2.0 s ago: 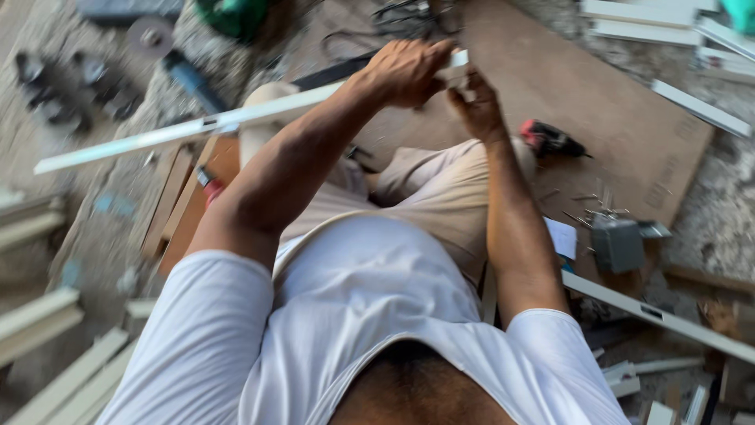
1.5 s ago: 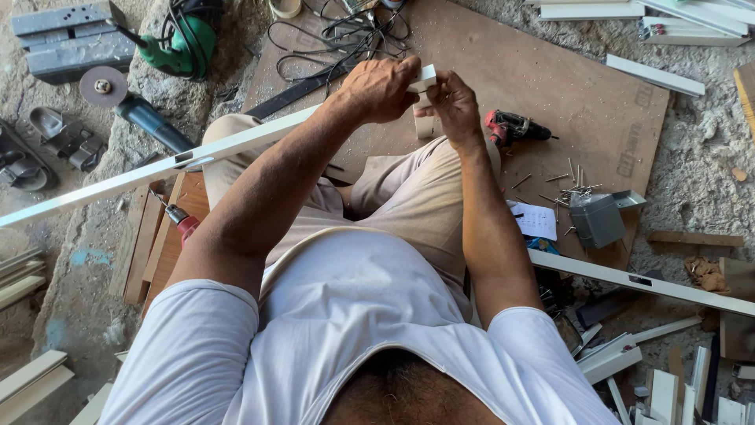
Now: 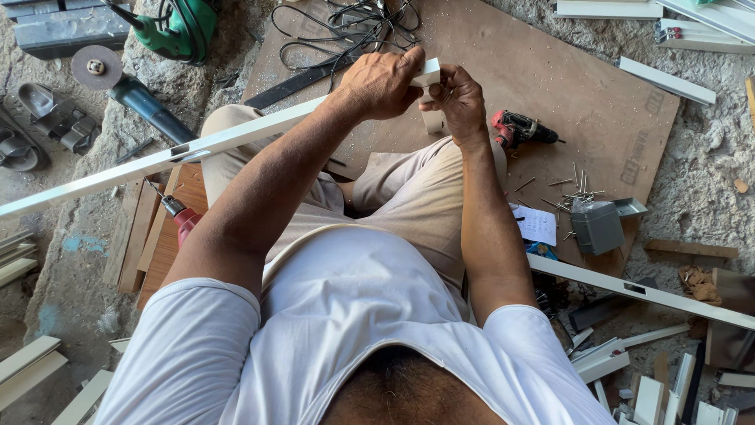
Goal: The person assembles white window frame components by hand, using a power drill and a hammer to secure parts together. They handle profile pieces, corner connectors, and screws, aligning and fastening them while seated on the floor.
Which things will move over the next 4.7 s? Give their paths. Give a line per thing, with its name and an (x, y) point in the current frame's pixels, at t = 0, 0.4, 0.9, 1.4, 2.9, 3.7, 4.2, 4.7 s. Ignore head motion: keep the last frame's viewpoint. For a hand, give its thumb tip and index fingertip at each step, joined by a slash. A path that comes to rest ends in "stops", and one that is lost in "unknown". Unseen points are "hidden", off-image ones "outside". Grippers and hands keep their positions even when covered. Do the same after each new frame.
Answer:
short white mitred profile: (432, 110) (433, 112) (413, 95) (418, 87) (435, 98) (435, 105) (428, 107) (423, 110)
long metal screw: hidden hidden hidden hidden hidden (477, 67) (441, 41) (423, 52)
left hand: (416, 89)/(411, 65) (416, 90)/(410, 68) (403, 93)/(406, 55) (396, 86)/(385, 66) (424, 88)/(416, 61) (419, 91)/(407, 68) (421, 90)/(409, 67) (423, 88)/(411, 62)
right hand: (435, 85)/(430, 68) (435, 84)/(429, 69) (420, 85)/(420, 65) (421, 81)/(424, 53) (507, 101)/(512, 86) (461, 89)/(477, 77) (433, 48)/(447, 19) (422, 47)/(426, 31)

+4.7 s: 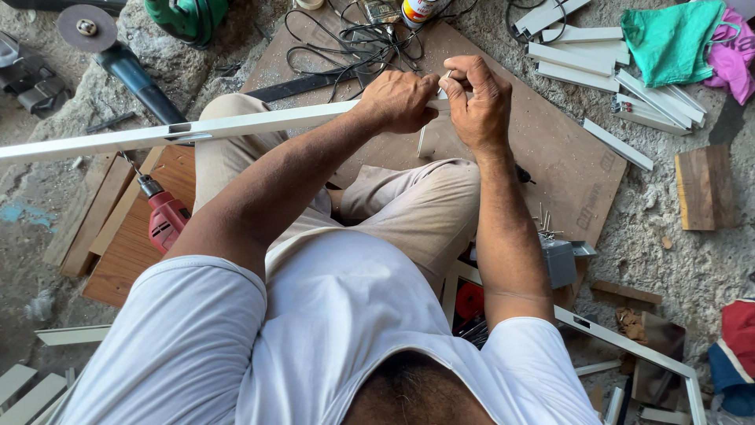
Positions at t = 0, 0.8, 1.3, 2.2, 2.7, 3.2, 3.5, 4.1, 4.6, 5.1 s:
right hand: (443, 76)/(451, 62) (442, 79)/(445, 76) (441, 78)/(445, 75) (439, 83)/(441, 77) (440, 81)/(446, 80) (438, 81)/(445, 79) (439, 79)/(448, 77) (436, 84)/(443, 82) (434, 79)/(445, 83) (438, 78)/(450, 83)

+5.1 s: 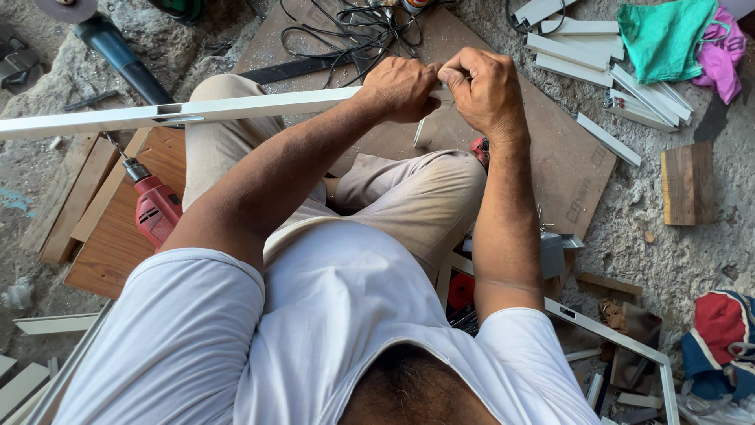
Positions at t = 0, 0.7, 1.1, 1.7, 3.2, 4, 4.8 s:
long metal screw: hidden hidden (432, 74) (429, 80) hidden (447, 83) (447, 122)
left hand: (434, 105)/(432, 71) (434, 107)/(430, 73) (425, 100)/(439, 56) (420, 106)/(438, 68) (424, 103)/(436, 62) (423, 99)/(435, 66) (425, 101)/(433, 87)
right hand: (441, 68)/(452, 73) (427, 101)/(436, 79) (426, 100)/(435, 82) (430, 113)/(441, 85) (433, 77)/(451, 78) (445, 85)/(450, 74) (448, 130)/(461, 134)

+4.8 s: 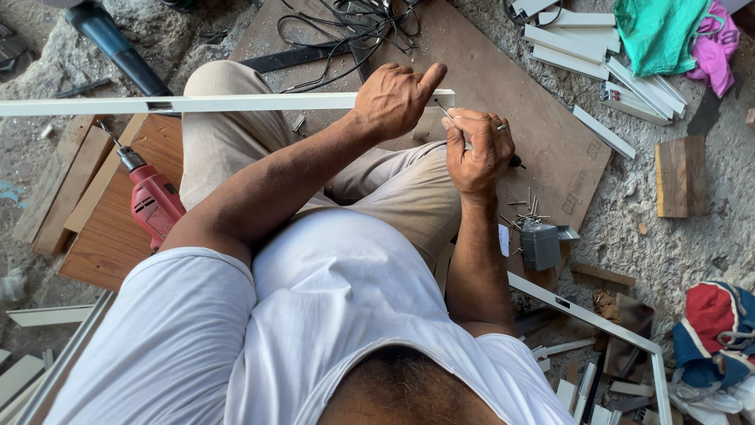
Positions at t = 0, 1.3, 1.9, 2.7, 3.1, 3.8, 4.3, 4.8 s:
long white profile with slot: (212, 103) (210, 101) (210, 102) (211, 92) (216, 88) (181, 86) (130, 89) (128, 89)
short white mitred profile: (426, 124) (429, 124) (426, 126) (426, 119) (487, 110) (494, 162) (483, 168) (476, 172)
long metal screw: (444, 110) (444, 100) (441, 86) (438, 70) (433, 56) (458, 58) hidden hidden
left hand: (421, 89)/(430, 76) (430, 90)/(432, 77) (432, 90)/(431, 77) (428, 102)/(440, 54) (417, 97)/(447, 20) (447, 89)/(459, 88) (443, 91)/(447, 101) (449, 84)/(451, 93)
right hand: (444, 117)/(458, 121) (445, 106)/(452, 107) (437, 102)/(440, 104) (418, 104)/(425, 95) (528, 100)/(553, 78) (454, 102)/(479, 57) (455, 107)/(475, 69) (453, 114)/(466, 78)

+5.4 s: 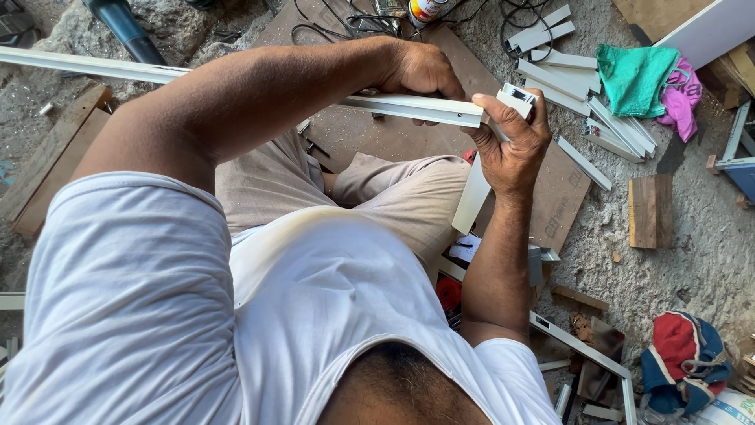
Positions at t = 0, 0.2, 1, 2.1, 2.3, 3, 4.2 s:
long white profile with slot: (165, 74) (164, 76) (197, 70) (250, 85) (255, 86) (246, 91) (230, 91)
short white mitred profile: (478, 183) (477, 183) (485, 171) (438, 125) (438, 127) (437, 130) (436, 137)
long metal screw: hidden hidden (460, 121) hidden hidden hidden (423, 115)
left hand: (461, 106)/(452, 119) (453, 104)/(451, 119) (458, 110)/(466, 96) (439, 121)/(459, 85) (438, 124)/(458, 90) (434, 130)/(453, 98) (422, 131)/(420, 115)
right hand: (461, 130)/(478, 98) (460, 129)/(478, 97) (483, 104)/(519, 74) (420, 129)/(430, 110) (420, 133)/(431, 117) (420, 134)/(431, 121) (415, 136)/(421, 126)

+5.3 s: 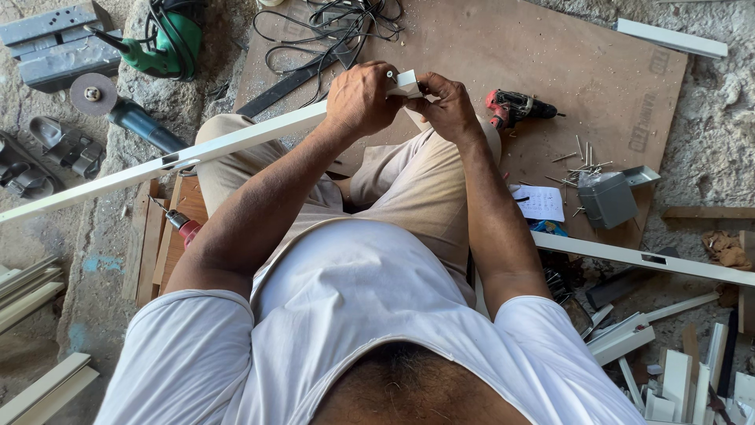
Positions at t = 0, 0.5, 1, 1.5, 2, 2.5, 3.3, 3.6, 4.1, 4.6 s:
long metal screw: (390, 76) (392, 73) hidden hidden hidden (408, 75) (407, 74) (406, 73) (401, 77) (399, 75)
left hand: (401, 101)/(389, 86) (405, 99)/(391, 84) (407, 99)/(390, 85) (408, 98)/(393, 81) (403, 91)/(391, 32) (404, 97)/(392, 23) (402, 94)/(388, 12) (405, 96)/(390, 13) (407, 97)/(394, 16) (407, 93)/(401, 37)
right hand: (405, 100)/(406, 88) (412, 99)/(414, 82) (389, 75)/(392, 69) (393, 74)/(395, 67) (391, 76)/(397, 69) (411, 58)/(404, 56) (392, 68)/(398, 62) (436, 59)/(431, 48) (428, 89)/(419, 71) (416, 93)/(416, 76)

